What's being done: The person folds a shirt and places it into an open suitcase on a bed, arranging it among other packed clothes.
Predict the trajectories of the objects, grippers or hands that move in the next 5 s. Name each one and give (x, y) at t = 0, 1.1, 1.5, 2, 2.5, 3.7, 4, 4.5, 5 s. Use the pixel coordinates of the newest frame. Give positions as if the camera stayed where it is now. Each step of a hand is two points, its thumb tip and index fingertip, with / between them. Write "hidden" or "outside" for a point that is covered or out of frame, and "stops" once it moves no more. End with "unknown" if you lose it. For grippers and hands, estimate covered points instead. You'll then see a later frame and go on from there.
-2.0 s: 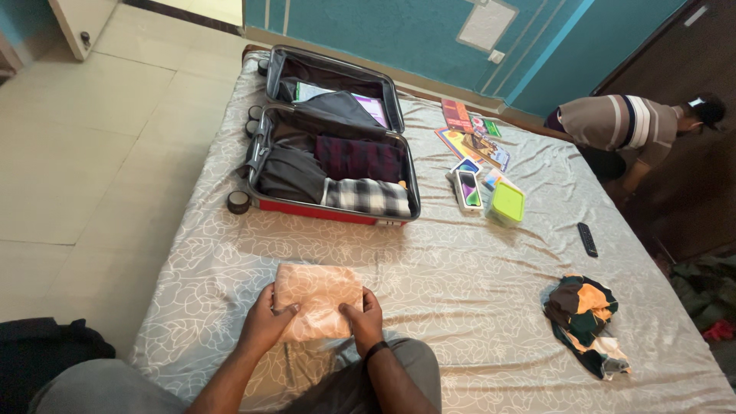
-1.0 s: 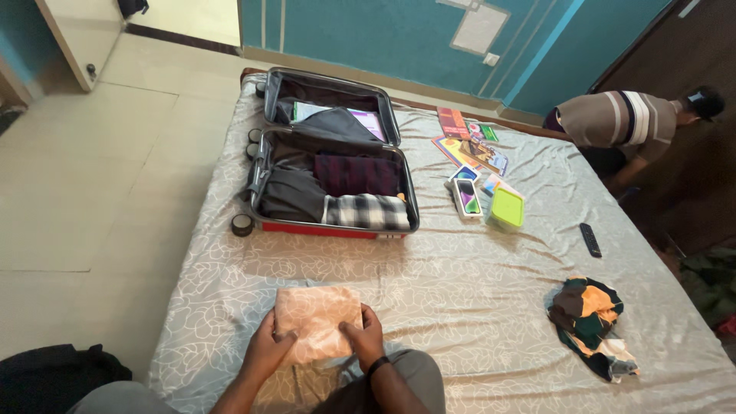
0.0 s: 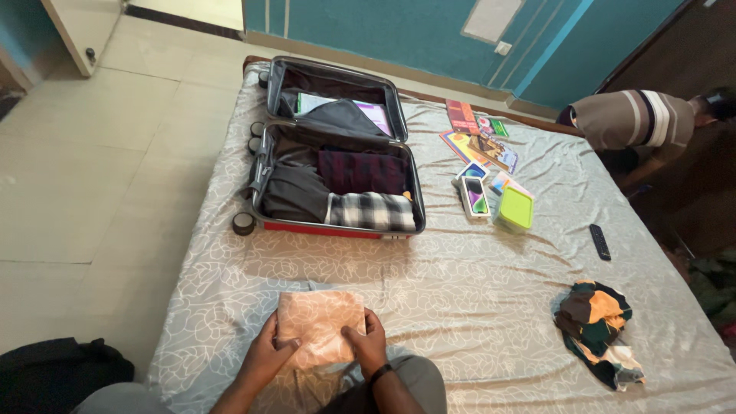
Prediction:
folded peach cloth: (321, 328) (311, 198) (308, 160) (306, 147) (306, 152) (302, 155) (303, 151) (302, 143) (299, 150)
left hand: (300, 340)/(286, 307) (290, 207)/(273, 177) (285, 167)/(270, 129) (283, 153)/(275, 120) (287, 159)/(289, 155) (293, 169)/(293, 158) (292, 164)/(292, 153) (298, 163)/(301, 153) (300, 190)/(300, 175)
right hand: (343, 327)/(350, 308) (333, 207)/(342, 195) (330, 169)/(337, 157) (327, 156)/(335, 145) (324, 156)/(328, 153) (313, 168)/(317, 157) (316, 169)/(318, 155) (321, 168)/(318, 151) (315, 204)/(315, 188)

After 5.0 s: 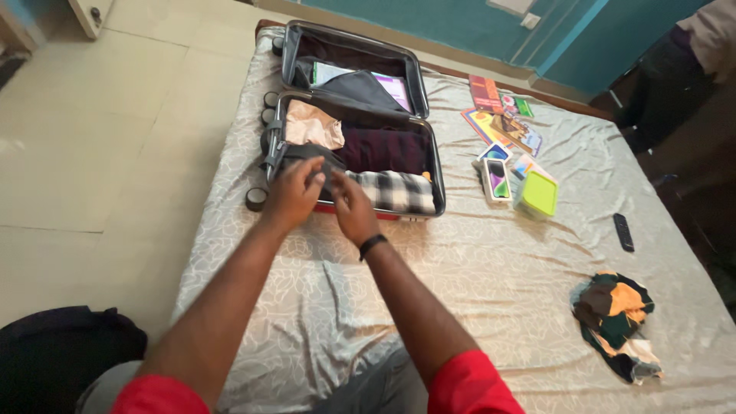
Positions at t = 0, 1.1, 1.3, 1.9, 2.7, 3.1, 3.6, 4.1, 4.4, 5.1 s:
left hand: (321, 176)/(321, 160) (322, 326)/(322, 303) (321, 328)/(322, 306) (321, 327)/(322, 309) (323, 329)/(325, 312) (322, 329)/(324, 312) (322, 328)/(324, 311) (324, 331)/(328, 313) (346, 325)/(349, 309) (487, 341)/(492, 327)
right hand: (335, 190)/(335, 172) (364, 328)/(363, 305) (360, 329)/(361, 306) (354, 335)/(355, 310) (355, 335)/(355, 311) (353, 337)/(353, 312) (354, 337)/(355, 312) (364, 337)/(367, 311) (397, 338)/(406, 311) (548, 376)/(565, 361)

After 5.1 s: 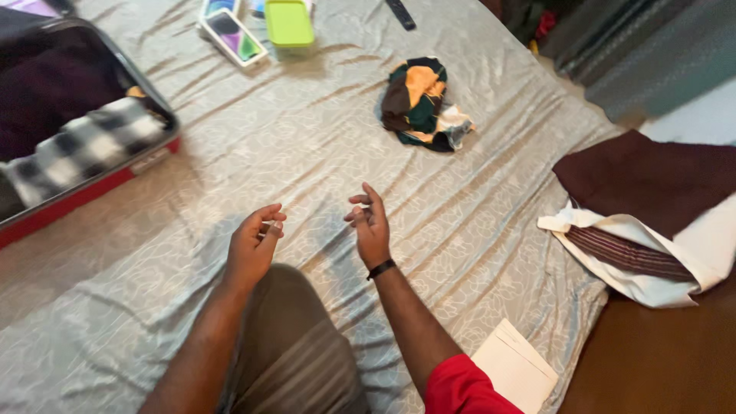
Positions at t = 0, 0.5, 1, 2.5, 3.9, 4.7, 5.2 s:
green and orange patterned shirt: (422, 103) (422, 103) (422, 103) (414, 106) (348, 136) (173, 225) (99, 307)
left hand: (279, 225)/(279, 206) (350, 179)/(352, 164) (381, 130)/(386, 113) (387, 132)/(391, 131) (303, 147)/(310, 145) (127, 246)/(137, 235) (75, 344)/(68, 333)
right hand: (357, 210)/(365, 186) (414, 182)/(425, 163) (416, 134)/(426, 113) (407, 137)/(409, 134) (339, 155)/(332, 144) (191, 228)/(182, 223) (129, 306)/(111, 304)

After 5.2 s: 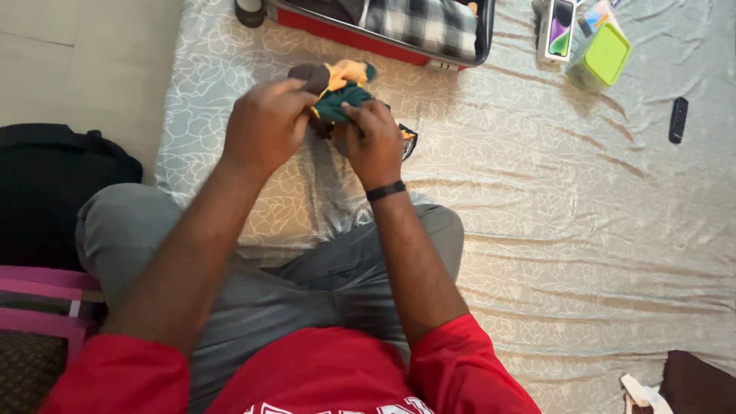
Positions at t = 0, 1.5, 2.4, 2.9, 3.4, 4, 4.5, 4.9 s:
green and orange patterned shirt: (343, 101) (332, 138) (333, 143) (331, 147) (333, 148) (332, 151) stops
left hand: (306, 110)/(313, 99) (295, 166)/(294, 153) (308, 165)/(301, 156) (317, 180)/(315, 169) (315, 190)/(310, 181) (308, 193)/(303, 179) (327, 205)/(308, 195) (323, 175)/(315, 169)
right hand: (350, 120)/(346, 107) (347, 195)/(343, 177) (339, 203)/(336, 191) (344, 189)/(354, 165) (353, 188)/(356, 180) (366, 182)/(364, 171) (373, 188)/(368, 176) (334, 214)/(324, 199)

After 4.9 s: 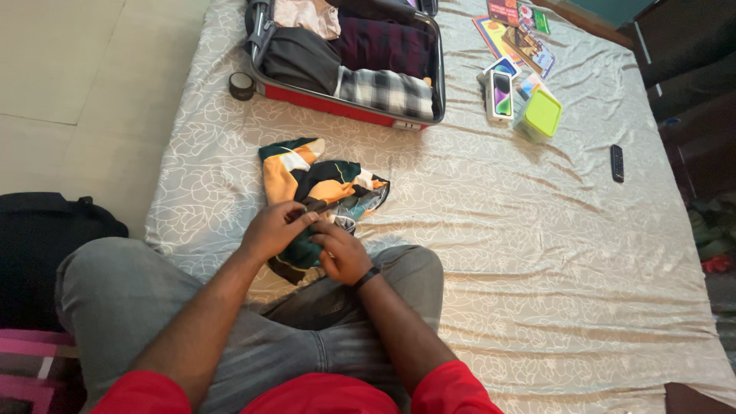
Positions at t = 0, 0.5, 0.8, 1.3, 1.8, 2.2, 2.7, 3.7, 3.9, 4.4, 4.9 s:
green and orange patterned shirt: (317, 200) (313, 201) (307, 204) (305, 204) (299, 199) (298, 197) (301, 201) (307, 207) (303, 211) (305, 215) (302, 219)
left hand: (313, 217)/(305, 214) (293, 210)/(300, 207) (297, 220)/(305, 221) (308, 229)/(297, 209) (329, 257)/(333, 216) (319, 230)/(326, 220) (294, 209)/(302, 205) (302, 214)/(300, 208) (287, 211)/(303, 189) (291, 226)/(290, 214) (311, 217)/(307, 210)
right hand: (323, 252)/(314, 238) (337, 226)/(336, 208) (334, 223)/(335, 207) (352, 215)/(353, 211) (338, 221)/(338, 220) (334, 226)/(337, 214) (344, 222)/(345, 207) (347, 225)/(348, 218) (330, 246)/(327, 235) (325, 276)/(312, 242) (329, 234)/(335, 212)

